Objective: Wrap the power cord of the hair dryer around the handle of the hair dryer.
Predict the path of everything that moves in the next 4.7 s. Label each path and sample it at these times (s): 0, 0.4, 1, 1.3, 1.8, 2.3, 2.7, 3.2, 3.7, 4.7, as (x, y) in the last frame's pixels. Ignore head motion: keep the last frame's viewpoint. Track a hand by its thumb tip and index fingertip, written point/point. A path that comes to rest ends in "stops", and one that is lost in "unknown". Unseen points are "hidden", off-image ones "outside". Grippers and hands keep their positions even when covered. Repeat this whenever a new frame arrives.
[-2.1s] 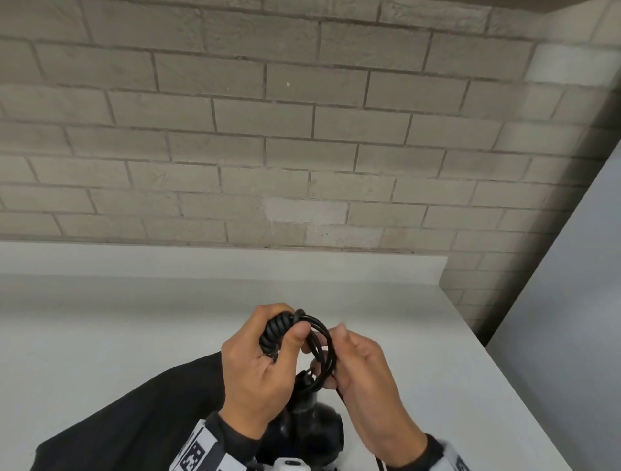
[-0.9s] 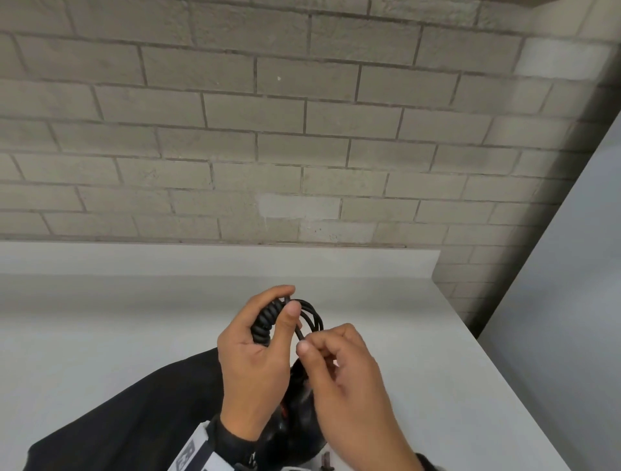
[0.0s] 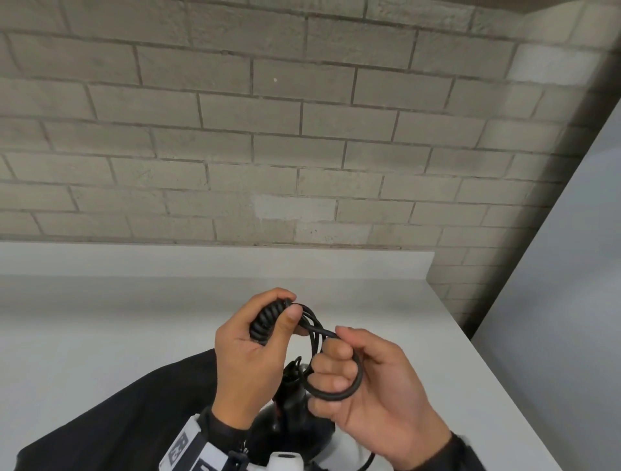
black hair dryer with power cord: (291, 403) (284, 406) (283, 399) (284, 401) (282, 402) (284, 401) (286, 404) (284, 405) (300, 424) (295, 411)
left hand: (294, 304)/(291, 296) (281, 294)/(277, 293) (267, 298)/(267, 293) (272, 300)/(268, 294) (275, 299)/(271, 294) (264, 298)/(264, 294) (274, 303)/(271, 298) (278, 306)/(275, 299) (337, 355)/(319, 326) (308, 314)/(302, 312)
right hand: (331, 335)/(335, 358) (283, 385)/(282, 364) (393, 334)/(352, 331) (339, 383)/(389, 342) (294, 393)/(292, 396) (432, 399)/(425, 384) (390, 407)/(372, 394) (319, 375)/(312, 359) (337, 294)/(331, 296) (304, 378)/(305, 366)

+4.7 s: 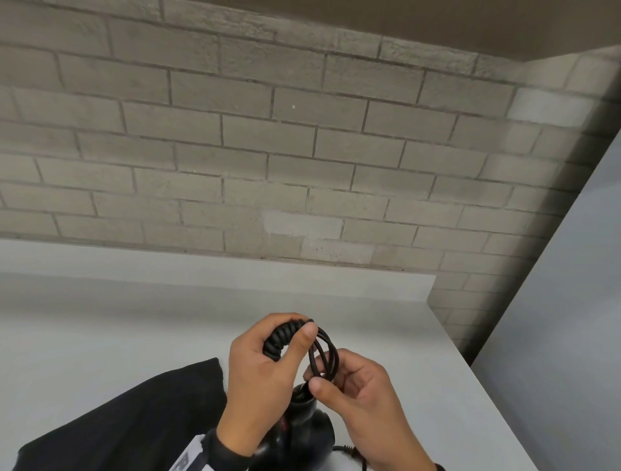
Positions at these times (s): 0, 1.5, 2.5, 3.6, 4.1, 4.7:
black hair dryer with power cord: (301, 416) (296, 411) (283, 405) (287, 407) (293, 411) (301, 409)
left hand: (318, 323)/(312, 321) (306, 322)/(307, 323) (272, 309)/(274, 308) (282, 307)/(281, 310) (296, 316)/(293, 314) (318, 326)/(311, 320)
right hand: (309, 386)/(311, 374) (334, 363)/(321, 376) (396, 409)/(370, 390) (333, 396)/(318, 402) (379, 425)/(386, 438) (343, 341)/(341, 342)

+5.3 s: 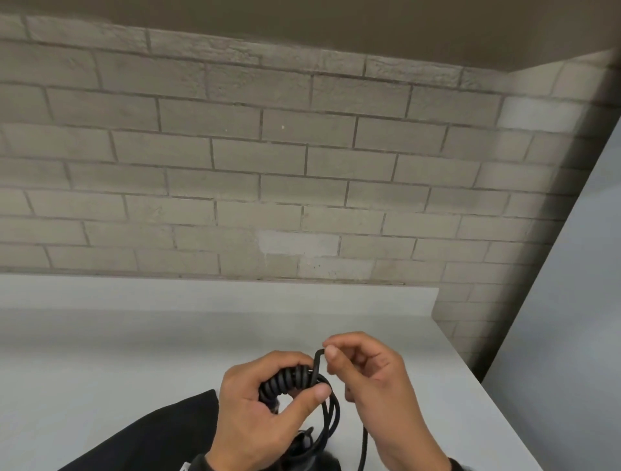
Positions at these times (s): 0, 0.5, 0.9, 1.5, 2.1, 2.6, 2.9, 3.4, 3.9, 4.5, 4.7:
black hair dryer with power cord: (304, 448) (302, 421) (299, 409) (291, 400) (295, 402) (299, 420) (296, 421) (298, 440) (295, 439) (303, 446) (308, 450)
left hand: (329, 389)/(317, 369) (323, 352)/(312, 332) (311, 338)/(306, 328) (304, 341)/(293, 331) (303, 337)/(295, 328) (308, 335)/(304, 337) (305, 336)/(303, 320) (303, 333)/(302, 336) (295, 326)/(293, 329) (315, 342)/(309, 338) (320, 342)/(310, 335)
right hand: (324, 353)/(322, 354) (302, 398)/(302, 382) (303, 377)/(313, 354) (281, 388)/(289, 388) (303, 393)/(311, 385) (338, 392)/(333, 394) (393, 376)/(347, 370) (305, 444)/(318, 401) (452, 377)/(415, 385) (425, 378)/(420, 368) (358, 409)/(369, 390)

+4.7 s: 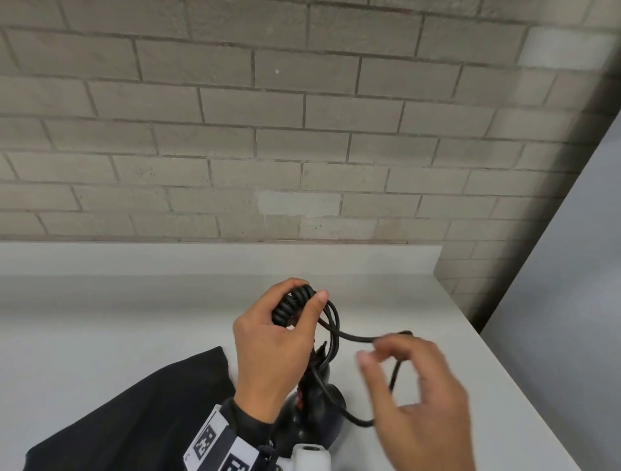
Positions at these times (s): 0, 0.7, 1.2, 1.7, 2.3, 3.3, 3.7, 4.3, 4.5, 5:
black hair dryer with power cord: (313, 398) (310, 388) (307, 399) (312, 407) (317, 423) (312, 412) stops
left hand: (324, 297)/(313, 290) (317, 295)/(305, 287) (304, 294)/(295, 290) (317, 299)/(310, 296) (360, 362)/(344, 331) (331, 312)/(313, 287) (333, 308)/(321, 289) (334, 319)/(325, 302) (339, 315)/(322, 301) (340, 323)/(319, 303)
right hand: (364, 359)/(374, 341) (301, 408)/(305, 354) (366, 430)/(375, 437) (349, 358)/(347, 351) (352, 294)/(347, 290) (325, 354)/(333, 324) (324, 347)/(326, 336) (348, 327)/(343, 344) (333, 354)/(345, 357) (363, 339)/(354, 350)

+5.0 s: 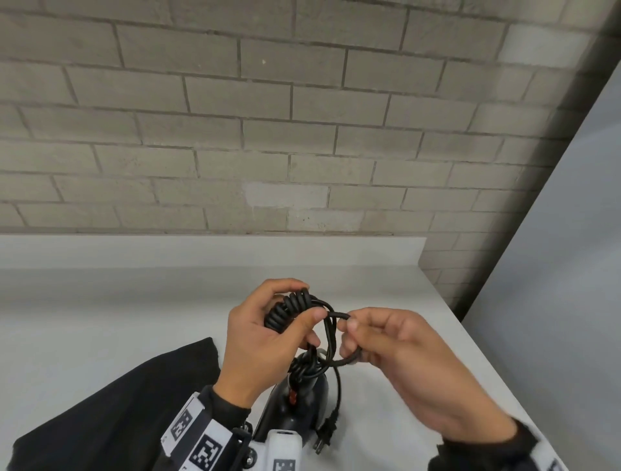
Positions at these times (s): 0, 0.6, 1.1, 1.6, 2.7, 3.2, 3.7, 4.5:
black hair dryer with power cord: (302, 390) (298, 389) (294, 386) (299, 386) (295, 388) (303, 395) (306, 405) (304, 399)
left hand: (325, 308)/(306, 289) (317, 302)/(303, 283) (302, 300)/(290, 280) (306, 299)/(295, 280) (294, 298)/(285, 284) (314, 307)/(307, 292) (341, 343)/(327, 306) (313, 311)/(302, 299)
right hand: (347, 322)/(338, 333) (310, 377)/(315, 345) (409, 293)/(401, 301) (406, 308)/(399, 310) (360, 358)/(398, 391) (346, 349)/(350, 328) (348, 281)/(344, 285) (305, 351)/(307, 337)

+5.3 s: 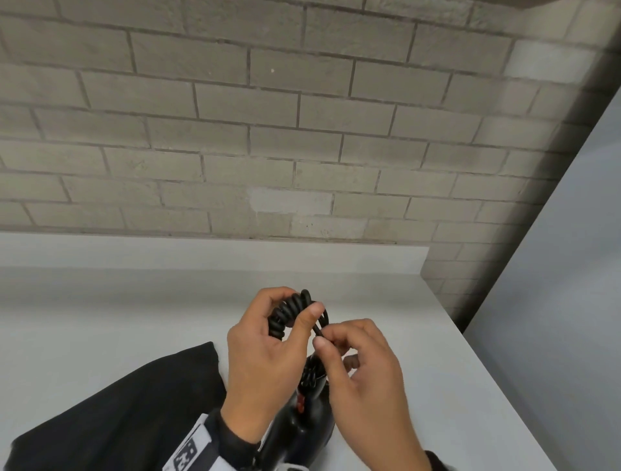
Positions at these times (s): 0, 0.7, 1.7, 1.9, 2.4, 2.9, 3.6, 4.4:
black hair dryer with power cord: (308, 403) (317, 409) (322, 409) (326, 410) (328, 407) (321, 413) (326, 405) (330, 409)
left hand: (323, 303)/(303, 299) (326, 311)/(313, 295) (331, 321)/(322, 306) (333, 320)/(325, 308) (333, 322)/(324, 313) (338, 328)/(329, 313) (329, 320)/(319, 308) (320, 320)/(317, 325)
right hand: (317, 339)/(312, 343) (319, 350)/(322, 343) (326, 386)/(342, 355) (333, 373)/(339, 368) (385, 354)/(375, 345) (314, 391)/(329, 375) (352, 382)/(349, 361) (418, 351)/(407, 337)

